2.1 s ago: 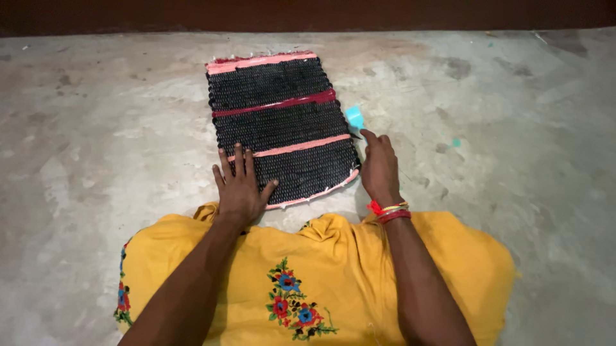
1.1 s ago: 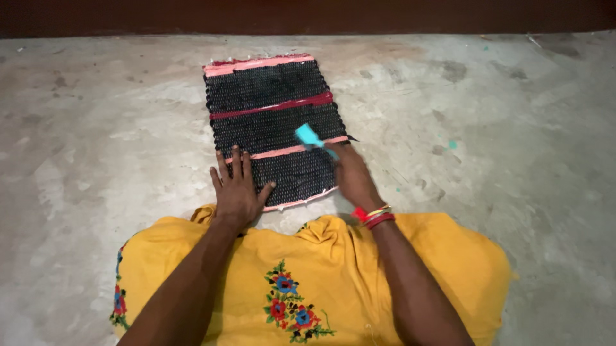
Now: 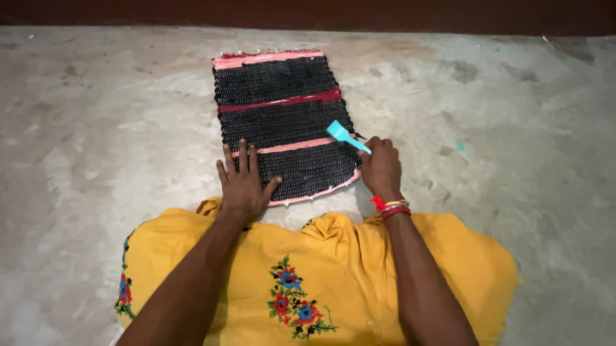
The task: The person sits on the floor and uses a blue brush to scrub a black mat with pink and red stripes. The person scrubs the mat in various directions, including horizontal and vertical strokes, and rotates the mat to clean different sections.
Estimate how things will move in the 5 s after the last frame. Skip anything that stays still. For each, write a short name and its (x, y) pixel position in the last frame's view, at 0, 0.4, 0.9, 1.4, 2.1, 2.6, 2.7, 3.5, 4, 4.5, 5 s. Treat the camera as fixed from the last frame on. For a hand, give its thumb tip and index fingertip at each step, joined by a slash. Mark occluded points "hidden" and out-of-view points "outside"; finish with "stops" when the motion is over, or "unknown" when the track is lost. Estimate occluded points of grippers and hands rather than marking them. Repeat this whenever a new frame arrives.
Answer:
blue scrub brush: (346, 137) (339, 147) (335, 149) (329, 143) (321, 155) (323, 147) (329, 152) (325, 153) (342, 157) (332, 163) (305, 160)
black woven mat with pink and red stripes: (285, 123) (287, 126) (291, 128) (294, 136) (303, 136) (298, 127) stops
left hand: (279, 178)/(250, 146) (277, 178)/(239, 144) (272, 180)/(237, 145) (262, 176)/(222, 153) (287, 196)/(268, 152) (282, 193)/(263, 148) stops
right hand: (362, 152)/(367, 148) (349, 173)/(352, 168) (349, 174)/(349, 168) (338, 171)/(341, 167) (337, 177)/(336, 171) (345, 160)/(341, 147) (349, 163)/(346, 151) (345, 167)/(336, 155) (358, 167)/(350, 156) (359, 168)/(348, 158) (339, 181)/(316, 162)

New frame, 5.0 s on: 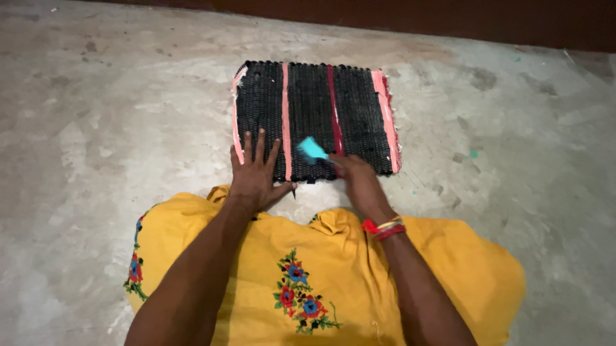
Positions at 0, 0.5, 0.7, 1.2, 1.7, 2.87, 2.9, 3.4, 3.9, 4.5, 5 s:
blue scrub brush: (320, 154) (305, 151) (335, 141) (314, 159) (314, 166) (314, 165) (319, 165) (314, 165) (342, 142) (328, 140) (343, 136)
right hand: (352, 177)/(330, 156) (333, 176)/(319, 153) (358, 165)/(348, 146) (339, 169)/(330, 158) (337, 173)/(332, 163) (347, 175)/(333, 164) (349, 175)/(335, 164) (342, 173)/(331, 161) (368, 164)/(357, 147) (359, 170)/(340, 146) (363, 156)/(362, 140)

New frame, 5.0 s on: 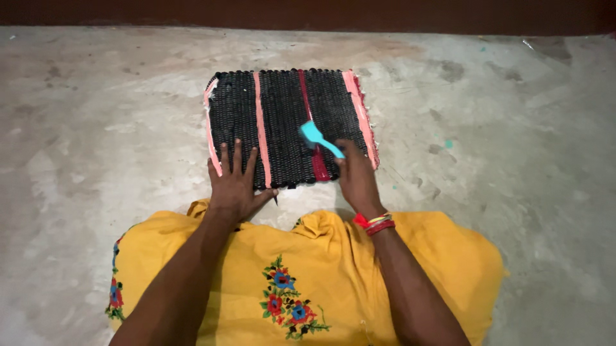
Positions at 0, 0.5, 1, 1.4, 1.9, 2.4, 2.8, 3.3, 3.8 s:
blue scrub brush: (320, 139) (311, 141) (308, 141) (274, 142) (284, 137) (305, 128) (307, 131) (302, 136) (285, 136)
right hand: (341, 158)/(339, 142) (342, 168)/(325, 147) (335, 169)/(319, 148) (303, 168)/(287, 148) (309, 168)/(295, 141) (320, 158)/(311, 136) (329, 165)/(318, 139) (326, 163)/(314, 142) (311, 171)/(292, 143)

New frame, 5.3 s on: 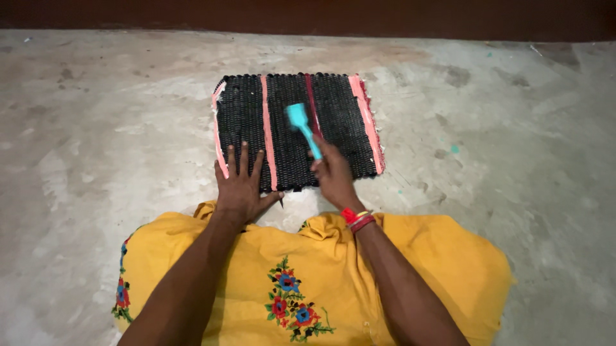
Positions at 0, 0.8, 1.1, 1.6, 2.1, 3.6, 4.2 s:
blue scrub brush: (304, 128) (299, 140) (327, 128) (337, 132) (311, 141) (297, 147) (293, 155)
right hand: (319, 162)/(314, 137) (318, 164)/(309, 148) (337, 155)/(328, 139) (342, 156)/(338, 142) (333, 162)/(326, 145) (321, 158)/(320, 148) (315, 165)/(313, 158)

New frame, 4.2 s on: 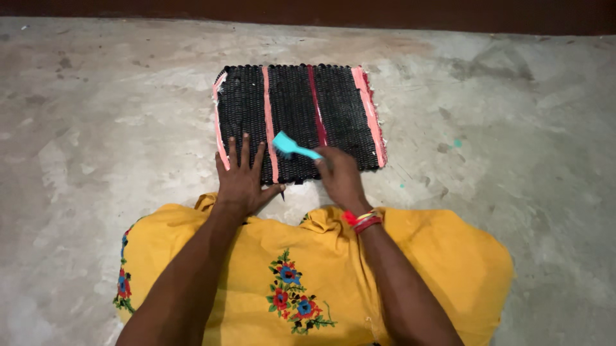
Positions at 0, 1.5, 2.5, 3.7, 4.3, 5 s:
blue scrub brush: (295, 148) (329, 144) (289, 169) (317, 167) (313, 150) (304, 140)
right hand: (317, 158)/(315, 151) (352, 171)/(339, 150) (315, 176)/(309, 163) (338, 169)/(340, 166) (331, 168)/(329, 154) (324, 169)/(312, 150)

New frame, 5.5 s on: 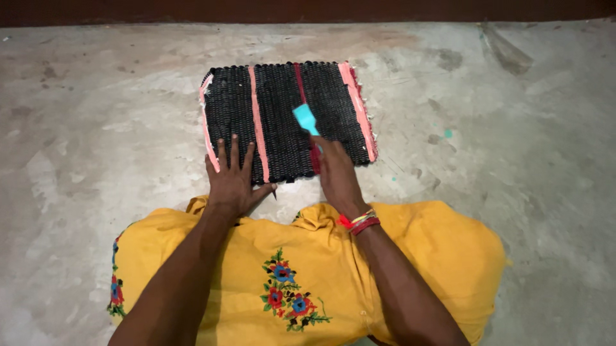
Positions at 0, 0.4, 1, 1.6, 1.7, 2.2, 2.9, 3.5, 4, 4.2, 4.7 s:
blue scrub brush: (310, 126) (310, 138) (318, 133) (314, 136) (315, 129) (326, 126) (331, 122) (313, 117) (304, 125) (281, 136) (297, 140)
right hand: (326, 159)/(315, 137) (327, 165)/(315, 144) (336, 165)/(323, 142) (336, 169)/(319, 146) (336, 165)/(318, 142) (341, 161)/(329, 136) (342, 148)/(336, 129) (326, 147)/(318, 125) (318, 149)/(311, 131) (307, 160)/(293, 141) (321, 150)/(318, 138)

